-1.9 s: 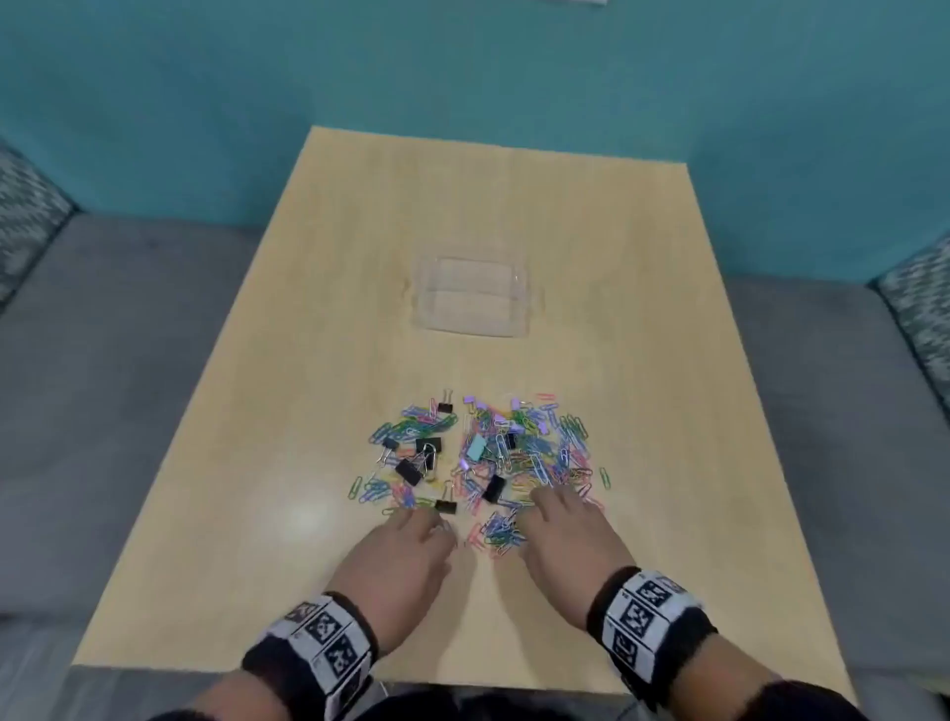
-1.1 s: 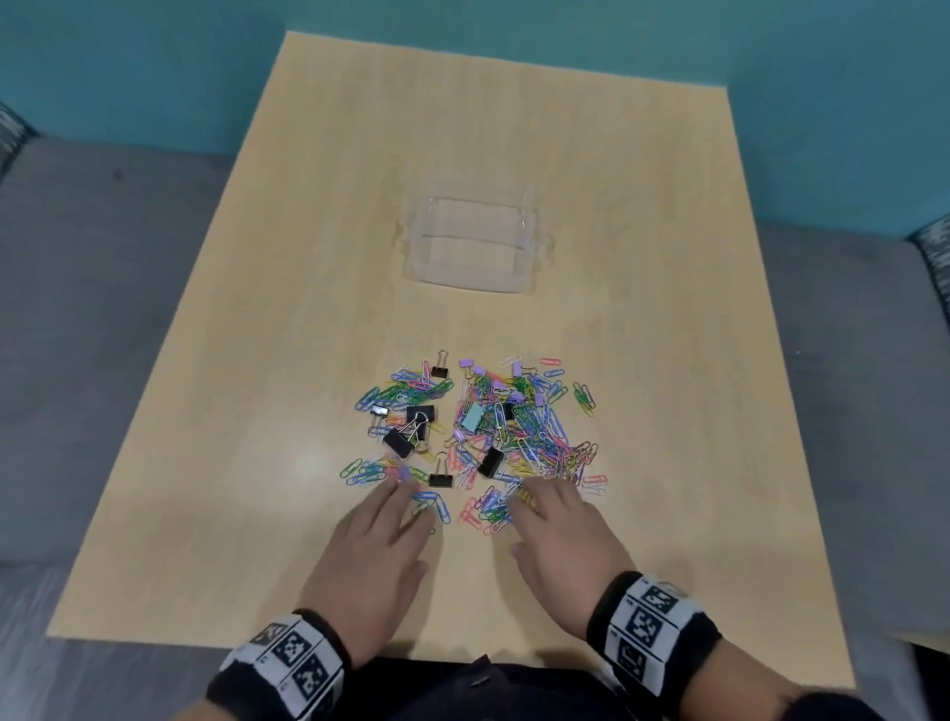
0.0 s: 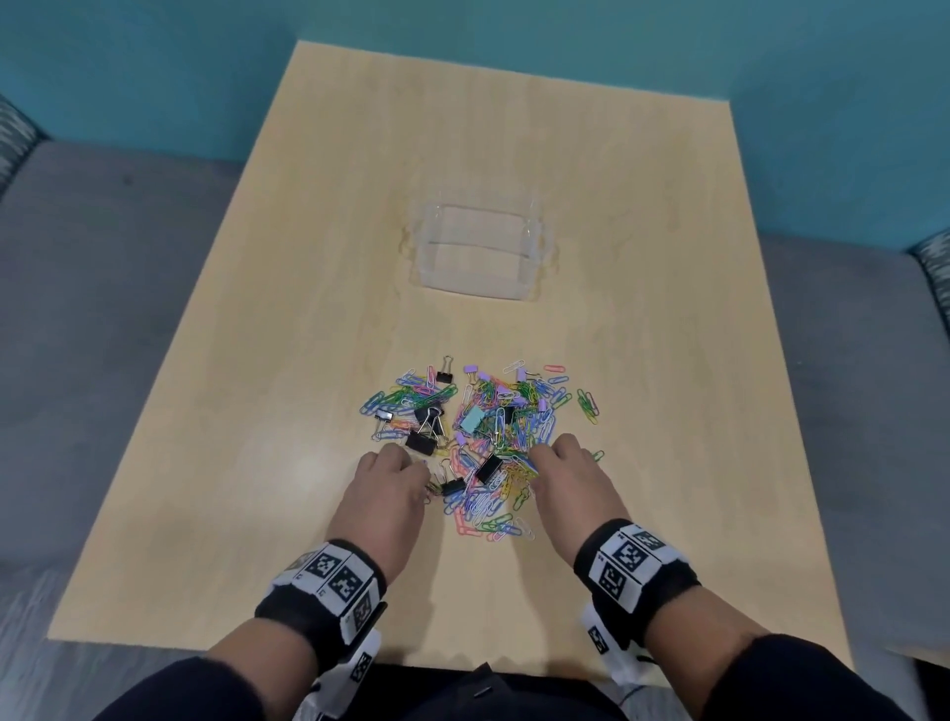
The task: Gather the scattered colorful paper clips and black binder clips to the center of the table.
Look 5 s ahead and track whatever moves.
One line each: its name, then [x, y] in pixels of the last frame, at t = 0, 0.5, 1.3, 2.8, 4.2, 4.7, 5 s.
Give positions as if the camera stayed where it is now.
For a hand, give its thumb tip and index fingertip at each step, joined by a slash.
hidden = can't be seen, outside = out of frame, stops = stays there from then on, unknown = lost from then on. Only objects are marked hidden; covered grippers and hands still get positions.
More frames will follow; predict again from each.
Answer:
colorful paper clips: [490, 449] [491, 446] [485, 231] [480, 456] [477, 474] [490, 493] [505, 498]
large black binder clip: [488, 468] [488, 468] [488, 468] [488, 468] [480, 456] [461, 447] [461, 447]
medium black binder clip: [453, 486] [453, 486] [453, 486] [453, 486] [441, 448] [423, 439] [423, 439]
small black binder clip: [383, 416] [383, 416] [383, 416] [376, 436] [399, 429] [389, 423] [389, 423]
small black binder clip: [509, 415] [509, 415] [509, 415] [509, 415] [509, 415] [526, 448] [523, 462]
large black binder clip: [420, 443] [420, 443] [420, 443] [420, 443] [412, 411] [401, 398] [401, 398]
left hand: [408, 504]/[417, 497] [399, 488]/[408, 491] [452, 235]/[459, 222] [388, 463]/[367, 416] [444, 520]/[433, 466] [452, 572]/[443, 514] [482, 562]/[477, 502]
right hand: [548, 486]/[535, 467] [557, 475]/[548, 473] [501, 226]/[506, 219] [549, 476]/[571, 428] [505, 528]/[506, 468] [528, 531]/[511, 472] [538, 522]/[538, 467]

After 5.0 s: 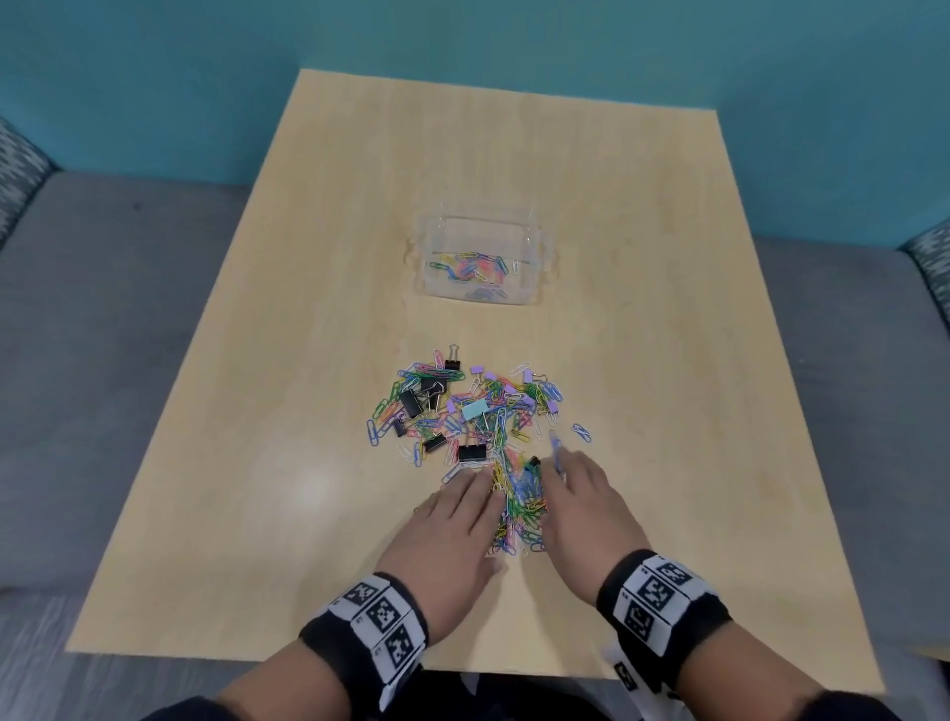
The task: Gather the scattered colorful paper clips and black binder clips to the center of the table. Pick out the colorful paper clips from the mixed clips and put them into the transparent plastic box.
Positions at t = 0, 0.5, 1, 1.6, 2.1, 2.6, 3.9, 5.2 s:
colorful paper clips: [517, 498] [523, 509] [520, 510] [515, 510] [507, 512] [492, 519] [497, 495] [493, 483]
small black binder clip: [533, 462] [549, 432] [561, 423] [575, 413] stops
left hand: [497, 561]/[489, 503] [479, 565]/[480, 507] [466, 591]/[471, 520] [467, 577]/[468, 517] [470, 573]/[469, 518] [449, 550]/[443, 503] [443, 504]/[457, 497] [425, 444]/[429, 442]
right hand: [551, 521]/[548, 466] [562, 495]/[562, 439] [565, 479]/[555, 417] [557, 506]/[552, 459] [543, 492]/[541, 448] [540, 535]/[528, 488] [538, 496]/[530, 491] [582, 471]/[586, 472]

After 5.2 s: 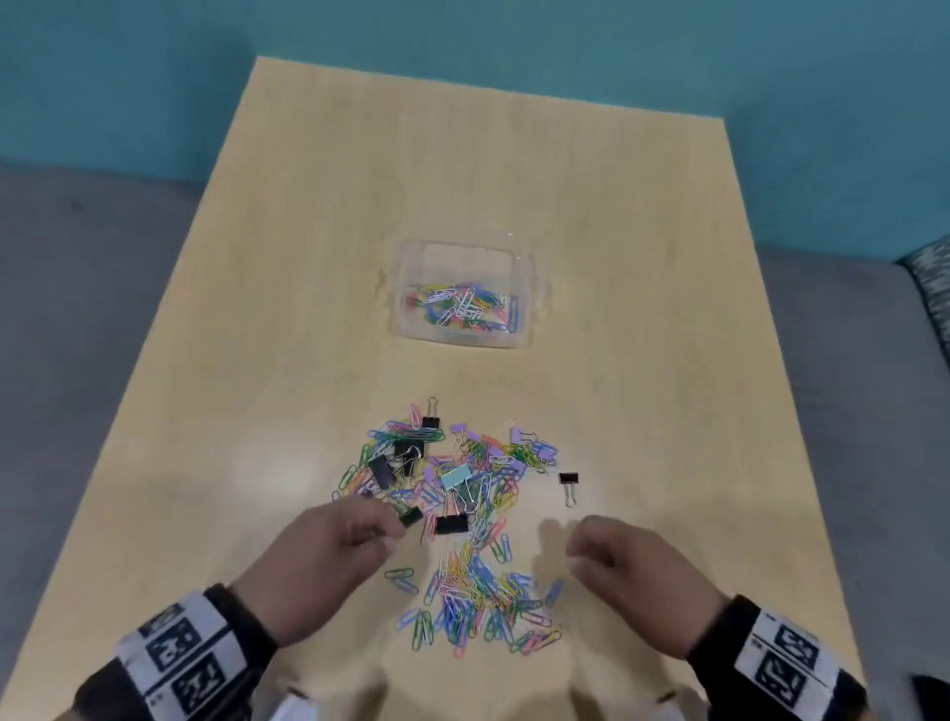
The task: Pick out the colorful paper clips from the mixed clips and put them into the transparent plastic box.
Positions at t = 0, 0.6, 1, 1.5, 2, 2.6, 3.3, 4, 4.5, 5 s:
colorful paper clips: [475, 595] [475, 610] [465, 610] [464, 609] [470, 608] [463, 610] [462, 611] [457, 611] [459, 614] [501, 564]
large black binder clip: [451, 523] [451, 523] [451, 523] [451, 523] [451, 523] [451, 523] [418, 535] [394, 546] [398, 561] [307, 579]
left hand: [395, 545]/[400, 545] [431, 632]/[445, 579] [426, 640]/[431, 574] [429, 635]/[426, 573] [430, 615]/[436, 552] [423, 613]/[415, 560] [404, 597]/[419, 545] [381, 605]/[385, 590] [384, 584]/[391, 562] [314, 604]/[308, 582]
right hand: [577, 566]/[582, 568] [504, 630]/[502, 562] [476, 605]/[485, 535] [483, 590]/[489, 527] [510, 575]/[497, 507] [502, 586]/[490, 533] [499, 582]/[483, 534] [466, 571]/[461, 524] [476, 555]/[474, 512] [415, 619]/[413, 553]

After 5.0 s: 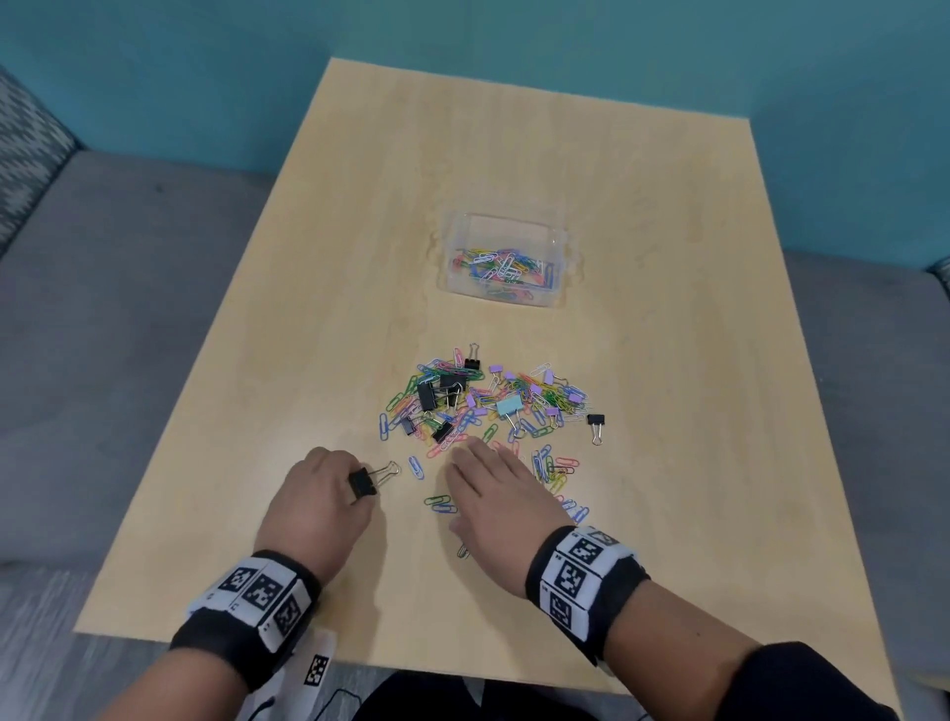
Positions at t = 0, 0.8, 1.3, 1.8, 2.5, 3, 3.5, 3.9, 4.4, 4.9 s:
colorful paper clips: [534, 476] [532, 473] [533, 471] [531, 473] [478, 483] [478, 511] [500, 508] [509, 505] stops
medium black binder clip: [442, 431] [442, 431] [441, 431] [450, 437] [457, 448] [462, 458] hidden hidden hidden [428, 477]
small black binder clip: [408, 425] [408, 425] [394, 434] [379, 443] [363, 446] stops
left hand: [367, 501]/[363, 482] [402, 495]/[386, 454] [406, 470]/[404, 443] [379, 495]/[376, 468] [366, 506]/[362, 467] [425, 496]/[420, 483] [474, 447]/[463, 434] [479, 458]/[448, 449] [444, 465]/[440, 456] [406, 477]/[416, 464]
right hand: [456, 520]/[455, 466] [457, 524]/[461, 469] [450, 499]/[438, 440] [460, 495]/[450, 437] [486, 485]/[458, 477] [494, 447]/[485, 434] [539, 502]/[525, 488] [556, 528]/[539, 506] [562, 556]/[550, 526] [558, 562]/[548, 526]

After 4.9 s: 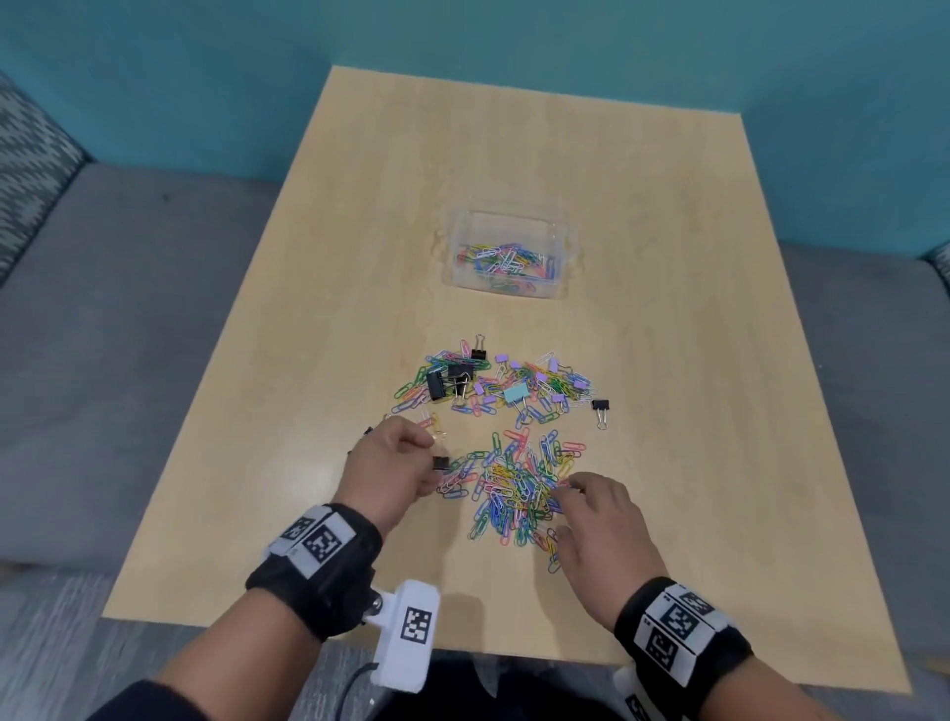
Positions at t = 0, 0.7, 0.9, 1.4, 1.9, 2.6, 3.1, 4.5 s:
colorful paper clips: [515, 488] [503, 491] [523, 491] [514, 469] [514, 475] [516, 275] [515, 463] [515, 462]
medium black binder clip: [439, 462] [329, 469] stops
left hand: [418, 462]/[428, 449] [505, 522]/[495, 444] [492, 546]/[482, 462] [473, 494]/[497, 464] [475, 468]/[490, 466] [483, 283]/[485, 274] [466, 315]/[479, 296] [480, 449]/[490, 444]
right hand: [568, 541]/[557, 507] [512, 521]/[508, 467] [563, 544]/[582, 467] [543, 485]/[529, 452] [559, 471]/[544, 470] [546, 297]/[545, 284] [573, 345]/[568, 323] [552, 449]/[546, 455]

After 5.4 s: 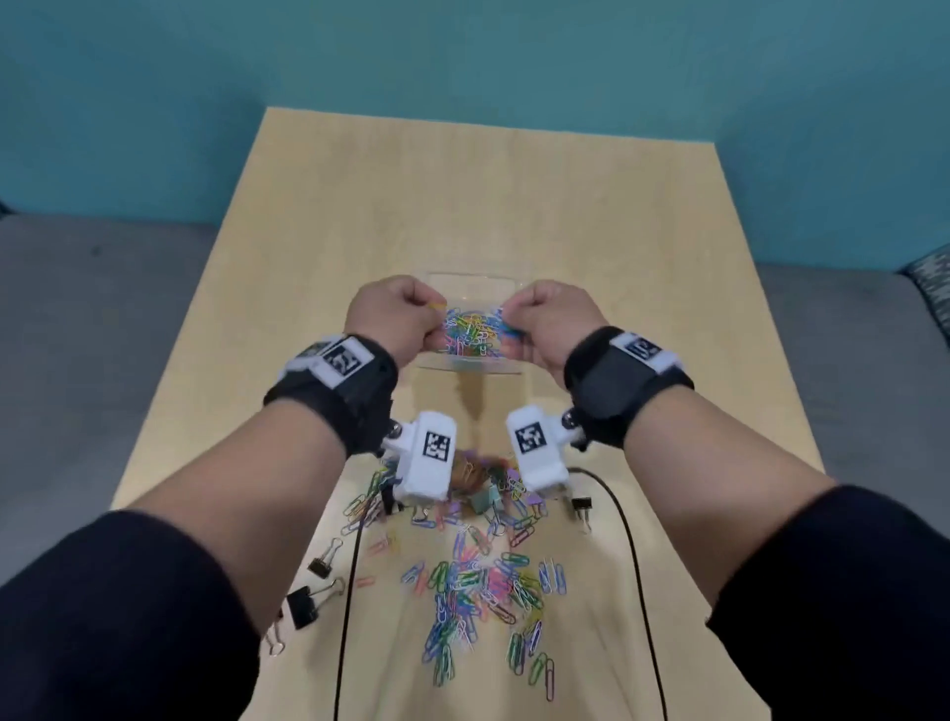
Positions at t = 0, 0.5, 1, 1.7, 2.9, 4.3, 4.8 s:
colorful paper clips: [473, 330] [480, 597] [486, 606] [479, 574] [484, 588] stops
left hand: [437, 321]/[442, 314] [419, 554]/[418, 529] [466, 642]/[453, 544] [446, 575]/[455, 577] [411, 462]/[411, 437] [446, 637]/[409, 570] [442, 649]/[410, 590]
right hand: [504, 321]/[508, 318] [555, 572]/[549, 529] [499, 651]/[516, 548] [527, 585]/[513, 582] [561, 451]/[560, 424] [522, 571]/[539, 507] [519, 589]/[534, 531]

